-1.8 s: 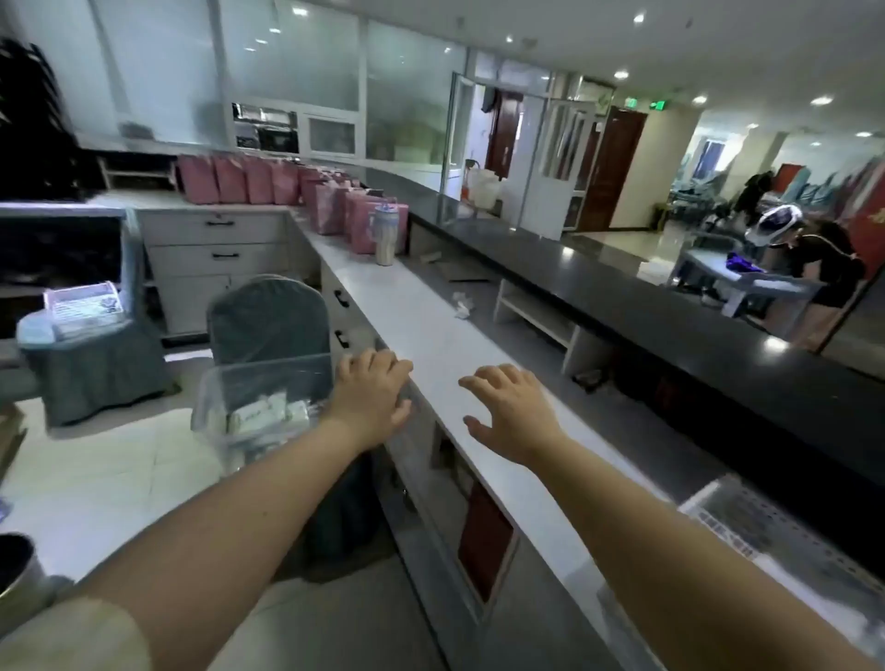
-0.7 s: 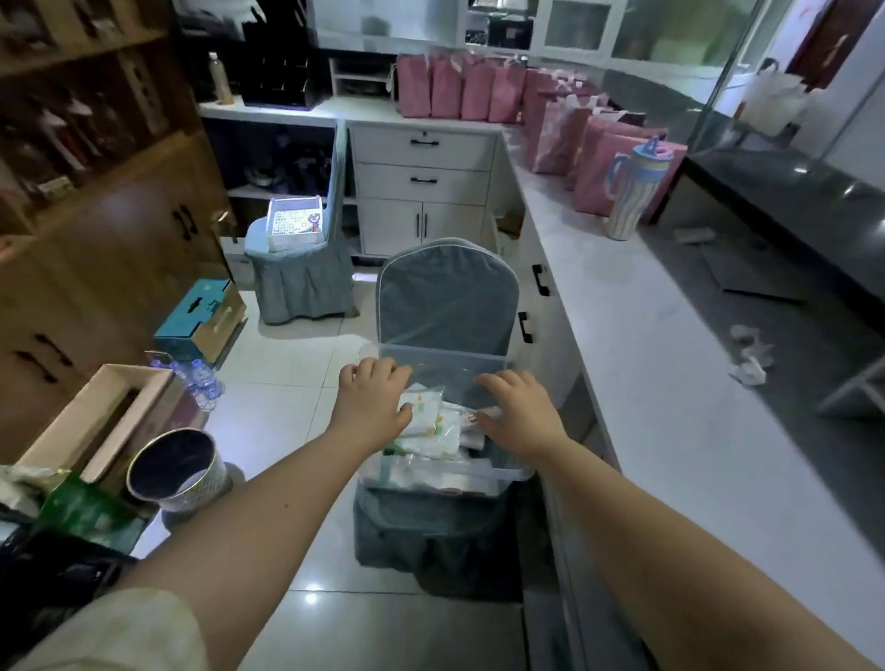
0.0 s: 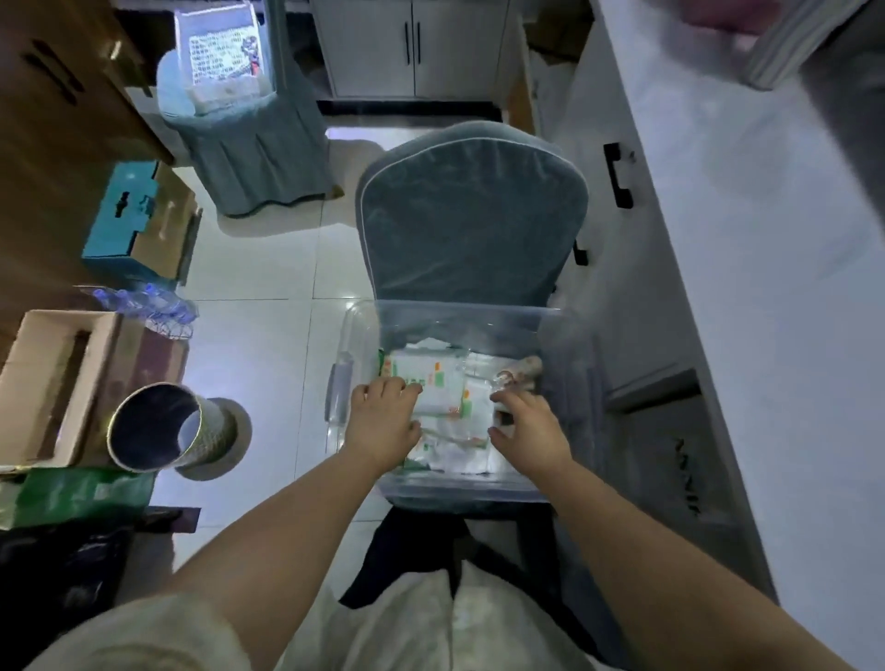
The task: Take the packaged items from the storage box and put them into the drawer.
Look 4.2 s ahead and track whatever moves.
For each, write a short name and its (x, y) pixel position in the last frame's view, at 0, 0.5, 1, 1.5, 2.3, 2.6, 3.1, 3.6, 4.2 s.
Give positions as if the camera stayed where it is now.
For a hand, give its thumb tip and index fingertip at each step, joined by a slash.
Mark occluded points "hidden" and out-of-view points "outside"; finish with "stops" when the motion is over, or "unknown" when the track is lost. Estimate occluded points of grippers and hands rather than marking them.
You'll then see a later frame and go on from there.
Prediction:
green and white plastic packets: (429, 385) (429, 385) (451, 400) (451, 408) (443, 399) (462, 329) (481, 292) (591, 553) outside
left hand: (415, 424)/(414, 391) (423, 375)/(433, 346) (447, 396)/(447, 383) (472, 411)/(469, 375) (449, 409)/(465, 381) (469, 344)/(480, 309) (501, 305)/(533, 273) (594, 584)/(653, 576) outside
right hand: (491, 428)/(494, 396) (493, 400)/(492, 377) (514, 403)/(511, 383) (524, 412)/(516, 395) (532, 390)/(519, 370) (563, 336)/(555, 310) (572, 366)/(583, 350) outside outside

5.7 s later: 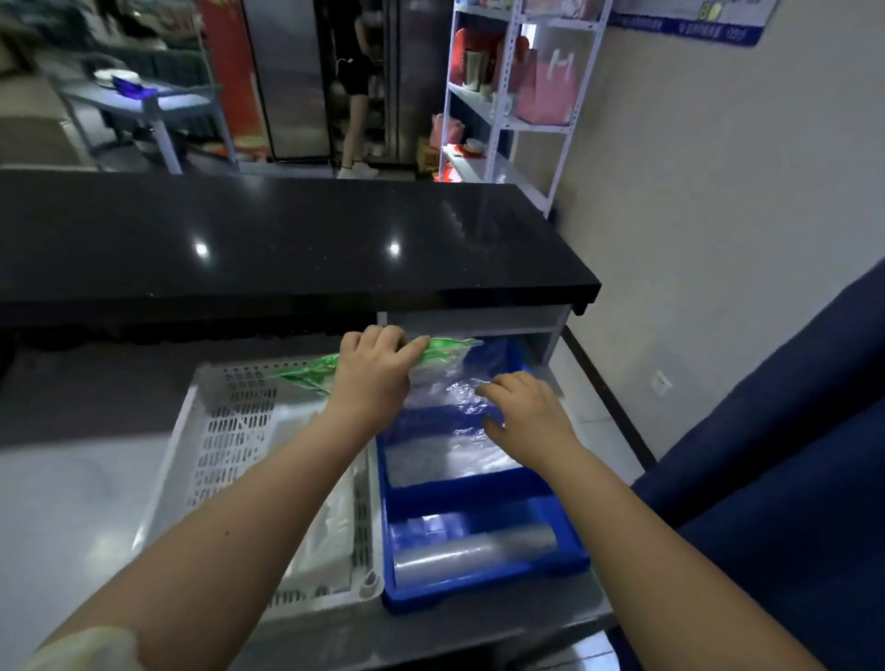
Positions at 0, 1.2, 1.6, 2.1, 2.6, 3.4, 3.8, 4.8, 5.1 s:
green and white plastic packets: (387, 362) (385, 341) (387, 343) (362, 339) (366, 340) (370, 344) (419, 351) (464, 368) (459, 354)
loose clear plastic bag: (449, 390) (461, 380) (474, 370) (441, 376) (447, 397) (449, 391) (501, 388) (526, 398) (499, 386)
left hand: (389, 379)/(415, 344) (389, 352)/(412, 321) (392, 357)/(415, 327) (365, 351)/(386, 319) (373, 347)/(390, 317) (380, 354)/(398, 322) (436, 346)/(454, 311) (480, 353)/(477, 324) (490, 395)/(477, 365)
right hand: (491, 428)/(485, 401) (494, 415)/(491, 410) (493, 441)/(485, 443) (452, 396)/(439, 370) (457, 421)/(437, 386) (469, 399)/(445, 387) (521, 409)/(503, 394) (530, 408)/(517, 391) (504, 395)/(482, 374)

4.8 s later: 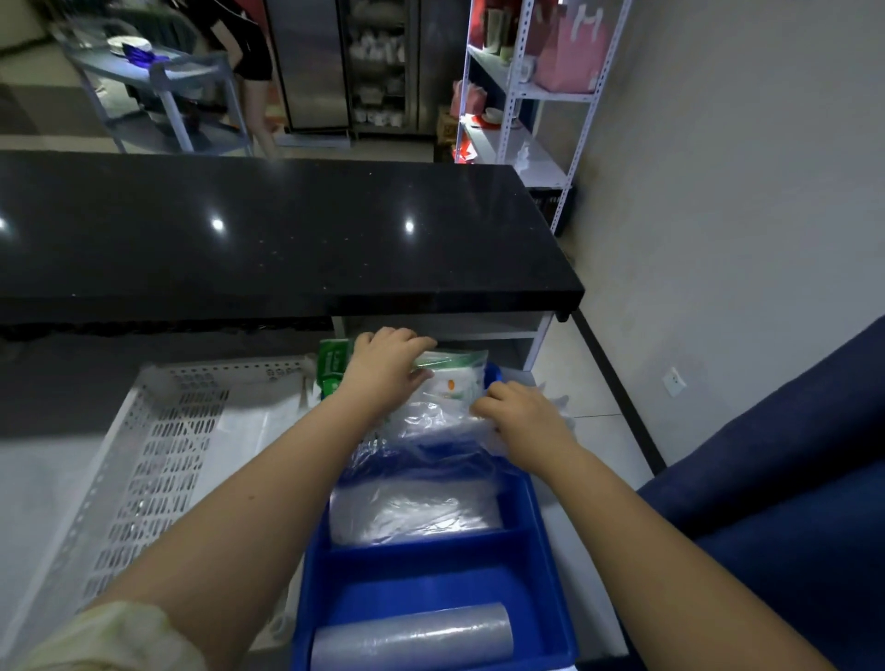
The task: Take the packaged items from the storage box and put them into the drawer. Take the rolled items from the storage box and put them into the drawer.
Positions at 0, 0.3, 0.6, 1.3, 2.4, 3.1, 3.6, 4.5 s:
loose clear plastic bag: (473, 426) (446, 408) (420, 409) (402, 430) hidden hidden hidden hidden
left hand: (434, 367)/(434, 333) (438, 417)/(431, 379) (396, 408)/(391, 401) (379, 421)/(379, 403) (408, 462)/(412, 434) (399, 443)/(399, 414) (402, 444)/(396, 414) outside
right hand: (485, 432)/(472, 411) (460, 414)/(437, 389) (444, 414)/(424, 381) (408, 428)/(401, 403) (430, 432)/(419, 409) (441, 435)/(436, 415) (424, 442)/(423, 412) outside

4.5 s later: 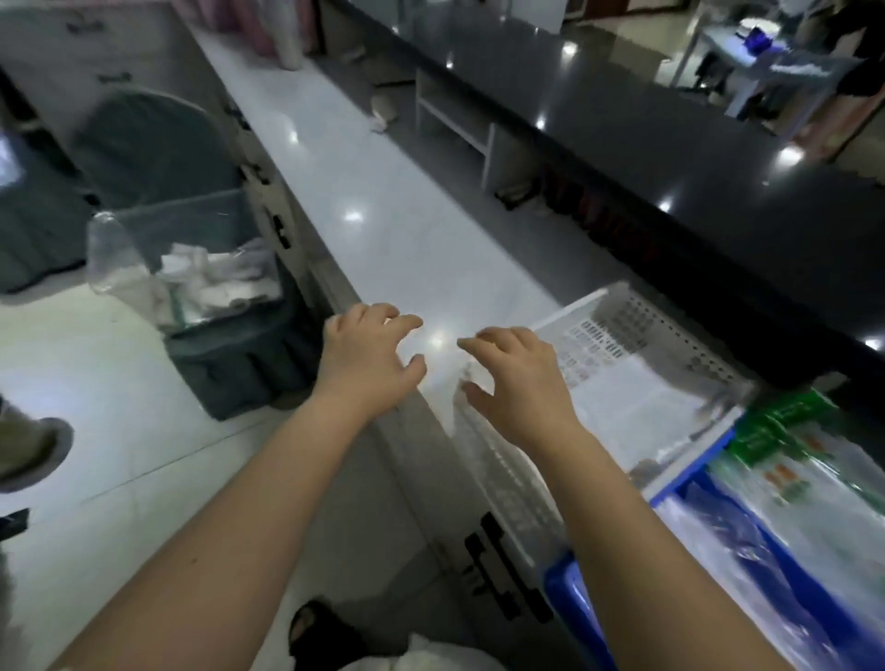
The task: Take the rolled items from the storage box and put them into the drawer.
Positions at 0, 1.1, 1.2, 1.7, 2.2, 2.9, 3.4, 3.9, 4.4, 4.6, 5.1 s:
white labelled roll of bags: hidden (240, 256) (240, 256) (240, 256) (240, 256) (241, 260) (203, 208) (181, 167) (210, 213) (214, 257) (215, 507)
white labelled roll of bags: hidden (199, 270) (199, 270) (199, 270) (199, 270) (199, 265) (149, 193) (142, 123) (209, 151) (235, 188) (281, 381)
left hand: (420, 355)/(417, 322) (95, 232)/(88, 218) (112, 220)/(103, 207) (137, 211)/(133, 206) (170, 236)/(170, 235) (204, 265)/(192, 260) (153, 195)/(152, 183) (145, 130)/(153, 113) (204, 160)/(226, 141) (226, 198)/(253, 179) (257, 405)/(300, 389)
right hand: (467, 390)/(465, 347) (153, 240)/(138, 220) (161, 226)/(146, 208) (178, 215)/(170, 205) (202, 229)/(195, 223) (244, 264)/(235, 261) (205, 213)/(190, 204) (174, 176)/(171, 157) (191, 224)/(206, 199) (194, 266)/(215, 239) (198, 493)/(239, 471)

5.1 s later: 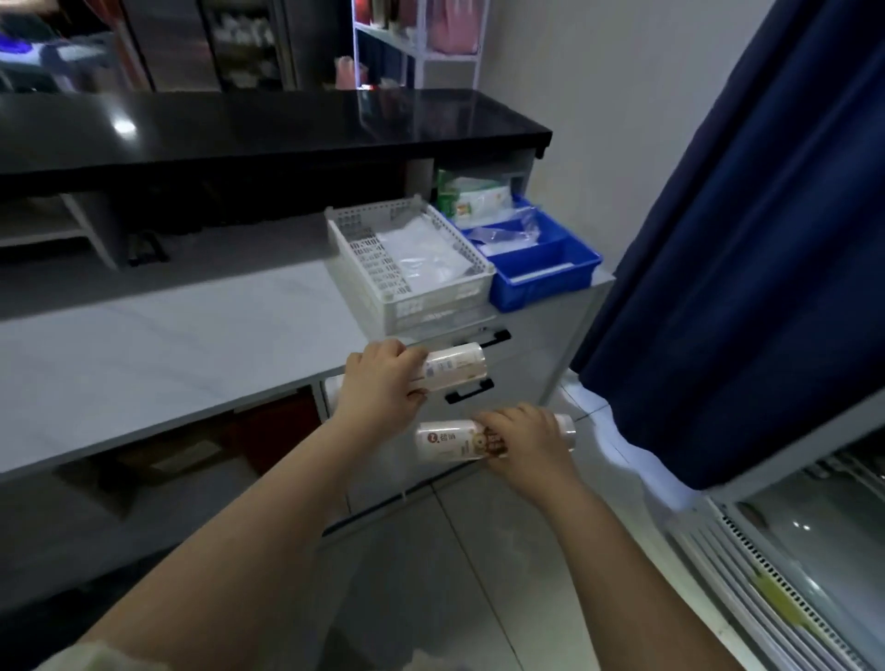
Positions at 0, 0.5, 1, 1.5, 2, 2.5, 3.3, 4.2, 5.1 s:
white labelled roll of bags: (494, 437) (538, 368) (543, 281) (520, 283) (505, 289) (515, 291) stops
white labelled roll of bags: (408, 376) (504, 291) (510, 208) (513, 213) (489, 227) (480, 234) (475, 230) (487, 212) (504, 214)
clear cling film roll: (541, 273) (541, 273) (541, 273) (541, 273) (541, 273) (535, 267) (537, 265) (553, 239) (578, 218)
left hand: (430, 389)/(427, 349) (514, 307)/(514, 272) (518, 217)/(521, 191) (518, 229)/(515, 203) (497, 243)/(490, 216) (486, 247)/(480, 220) (483, 241)/(474, 214) (494, 225)/(487, 198) (513, 223)/(504, 198)
right hand: (483, 456)/(472, 415) (540, 373)/(535, 339) (542, 263)/(540, 237) (539, 262)/(525, 242) (529, 270)/(515, 265) (524, 277)/(506, 276) (520, 277)/(500, 276) (537, 259)/(525, 245) (558, 241)/(544, 220)

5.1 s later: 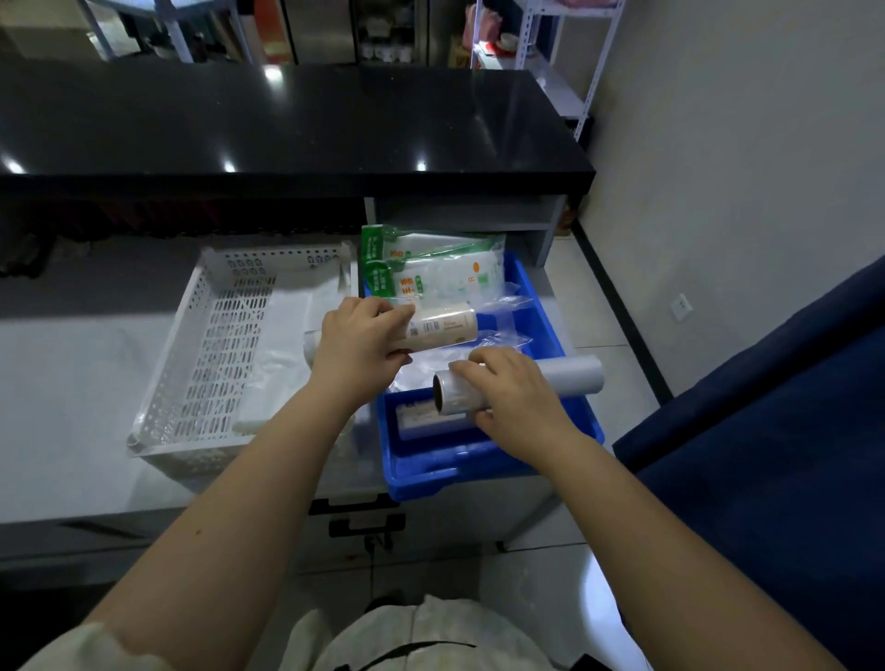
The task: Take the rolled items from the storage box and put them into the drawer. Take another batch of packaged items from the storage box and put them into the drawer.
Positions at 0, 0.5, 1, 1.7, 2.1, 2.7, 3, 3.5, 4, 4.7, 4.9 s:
white labelled roll of bags: (393, 335) (464, 372) (479, 413) (407, 395) hidden hidden hidden hidden hidden hidden hidden
clear cling film roll: (519, 383) (637, 363) (604, 382) (501, 380) (466, 396) (455, 400) (455, 400) hidden hidden hidden hidden
left hand: (409, 353)/(407, 304) (482, 392)/(483, 341) (488, 429)/(486, 395) (400, 393)/(391, 369) (421, 393)/(410, 378) (331, 384)/(324, 362) (1, 538)/outside outside outside outside outside
right hand: (473, 410)/(457, 366) (577, 381)/(570, 333) (547, 404)/(536, 359) (451, 404)/(430, 363) (463, 416)/(449, 368) (375, 394)/(360, 366) (110, 502)/(76, 475) outside outside outside outside

